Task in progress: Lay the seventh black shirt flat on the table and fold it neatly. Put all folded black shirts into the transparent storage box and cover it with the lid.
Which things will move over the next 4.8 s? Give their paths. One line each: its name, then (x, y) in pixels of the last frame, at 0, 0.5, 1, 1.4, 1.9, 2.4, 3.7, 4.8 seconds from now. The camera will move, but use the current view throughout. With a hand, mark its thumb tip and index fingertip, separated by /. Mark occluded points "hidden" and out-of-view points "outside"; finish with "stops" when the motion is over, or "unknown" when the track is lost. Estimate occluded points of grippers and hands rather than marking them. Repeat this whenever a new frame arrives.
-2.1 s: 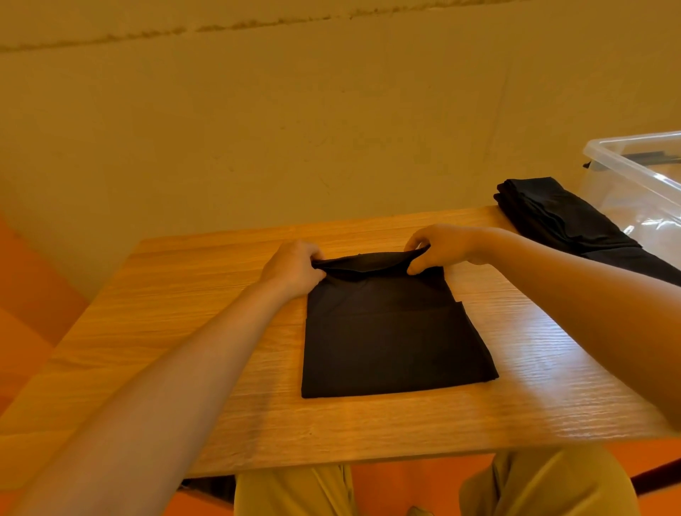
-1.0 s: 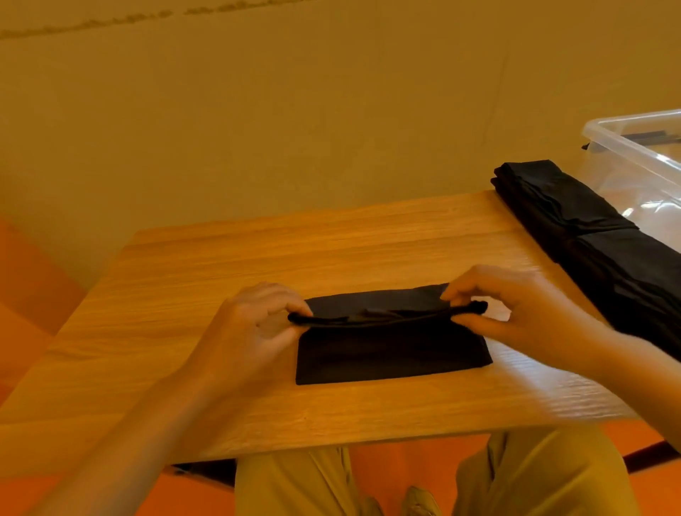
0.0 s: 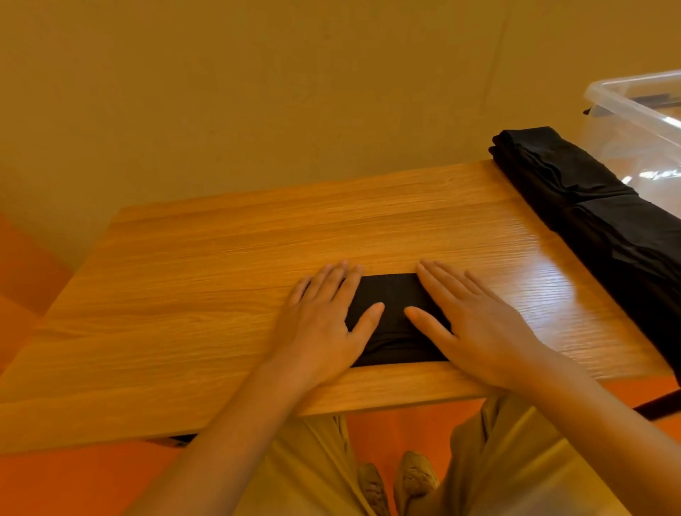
black shirt: (389, 319) (396, 323) (384, 325) (396, 327) (509, 250) outside outside (663, 232)
stack of folded black shirts: (633, 255) (633, 255) (633, 255) (633, 255) (633, 255) (633, 255) (633, 255) (649, 255)
left hand: (378, 302)/(359, 256) (367, 327)/(371, 287) (318, 319)/(315, 283) (326, 314)/(324, 289) (464, 195)/(468, 164) (646, 180)/(652, 153) (652, 240)/(661, 211) (628, 205)/(621, 209)
right hand: (414, 310)/(417, 256) (432, 302)/(432, 262) (436, 318)/(444, 290) (449, 313)/(461, 298) (585, 253)/(604, 239) outside outside outside

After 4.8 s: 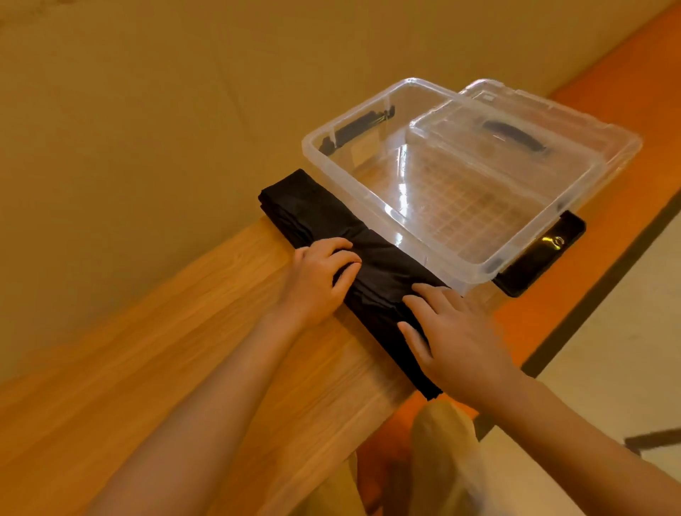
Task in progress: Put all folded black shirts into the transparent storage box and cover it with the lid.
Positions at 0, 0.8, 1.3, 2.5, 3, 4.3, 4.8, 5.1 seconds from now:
stack of folded black shirts: (383, 298) (392, 306) (341, 337) (284, 365) (269, 372) (332, 107) (389, 143) (386, 169)
left hand: (357, 262)/(359, 258) (371, 293)/(364, 265) (307, 343)/(287, 316) (255, 382)/(240, 385) (237, 375)/(223, 360) (273, 93)/(277, 106) (360, 122)/(343, 142) (357, 163)/(334, 170)
right hand: (401, 324)/(407, 304) (391, 382)/(388, 307) (364, 396)/(333, 334) (302, 334)/(334, 325) (285, 350)/(301, 314) (359, 54)/(371, 50) (402, 106)/(403, 100) (410, 130)/(411, 128)

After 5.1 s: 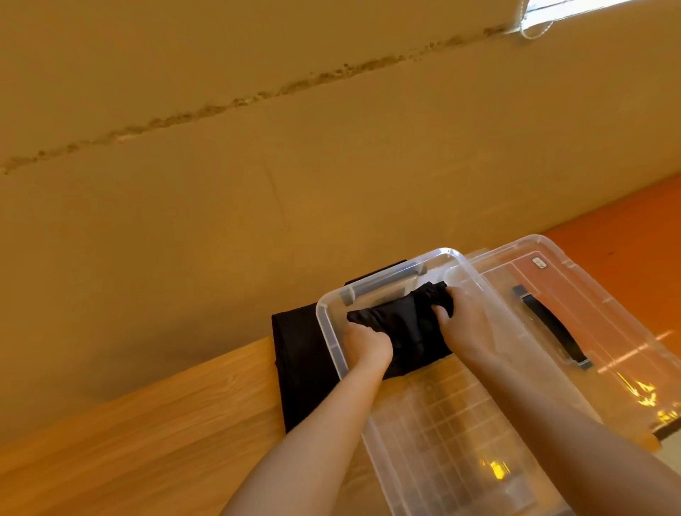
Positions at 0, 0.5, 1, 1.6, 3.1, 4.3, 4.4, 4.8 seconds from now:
stack of folded black shirts: (306, 364) (306, 364) (306, 364) (306, 364) (179, 437) (210, 445) (212, 445) (236, 413)
left hand: (370, 333)/(347, 321) (404, 348)/(388, 313) (406, 351)/(397, 316) (294, 325)/(293, 298) (143, 479)/(155, 479) (150, 476)/(130, 457) (149, 474)/(132, 452) (179, 434)/(163, 405)
right hand: (436, 303)/(439, 297) (422, 324)/(429, 303) (423, 327)/(425, 323) (319, 335)/(322, 311) (193, 465)/(169, 426) (206, 432)/(232, 394) (211, 426)/(235, 390) (222, 407)/(246, 363)

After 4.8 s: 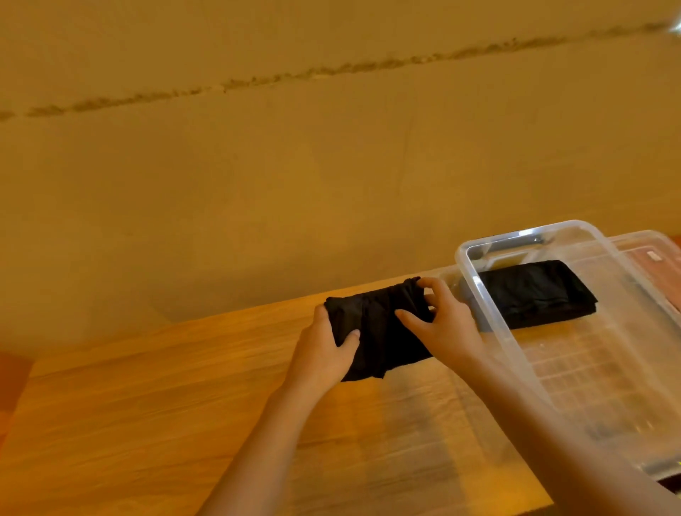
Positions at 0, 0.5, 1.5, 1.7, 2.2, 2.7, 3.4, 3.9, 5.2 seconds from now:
stack of folded black shirts: (379, 329) (583, 315) (560, 355) (547, 357) (544, 358) (536, 353) stops
clear lid with black handle: (641, 287) (641, 287) (641, 287) (641, 287) (641, 287) (641, 287) (641, 287) (664, 332) outside
left hand: (357, 324)/(333, 303) (583, 305)/(556, 281) (545, 331)/(514, 300) (579, 358)/(566, 320) (575, 362)/(547, 329) (567, 341)/(550, 288) outside outside (640, 251)/(670, 236)
right hand: (398, 308)/(415, 279) (622, 295)/(638, 261) (608, 327)/(611, 303) (574, 356)/(573, 333) (572, 344)/(571, 315) (580, 325)/(572, 291) outside outside outside

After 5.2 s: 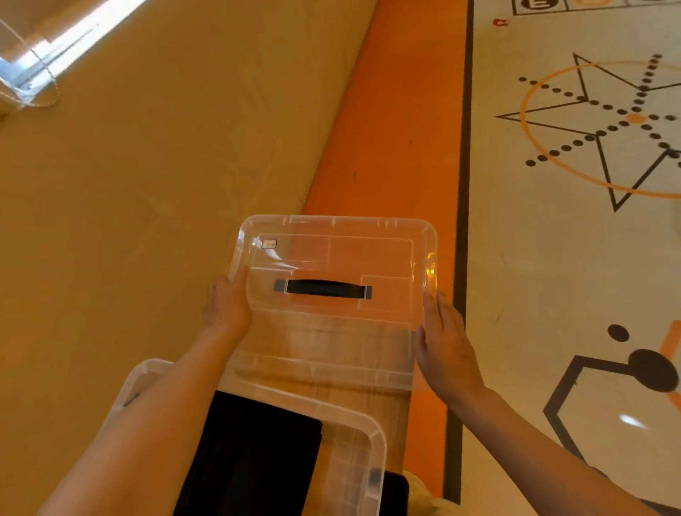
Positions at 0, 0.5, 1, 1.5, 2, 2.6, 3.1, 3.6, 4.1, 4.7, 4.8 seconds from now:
transparent storage box: (250, 457) (250, 457) (250, 457) (250, 457) (231, 488) outside outside outside outside stops
clear lid with black handle: (328, 293) (272, 281) (233, 417) outside outside outside outside outside outside stops
left hand: (235, 299)/(241, 261) (127, 304)/(151, 252) (107, 426)/(107, 381) (82, 498)/(106, 446) outside outside outside outside outside outside outside
right hand: (415, 326)/(428, 289) (388, 331)/(402, 284) (348, 498)/(357, 439) outside outside/(292, 498) (184, 504)/(152, 473) outside outside outside outside outside

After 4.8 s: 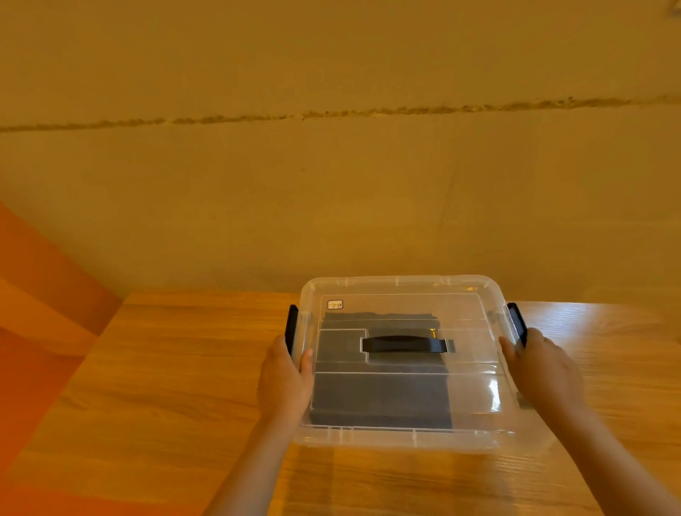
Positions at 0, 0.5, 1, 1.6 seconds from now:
left hand: (310, 347)/(289, 334) (308, 349)/(288, 340) (308, 346)/(292, 332) (368, 363)/(351, 320)
right hand: (506, 336)/(525, 352) (511, 341)/(517, 353) (509, 349)/(519, 338) (460, 359)/(468, 329)

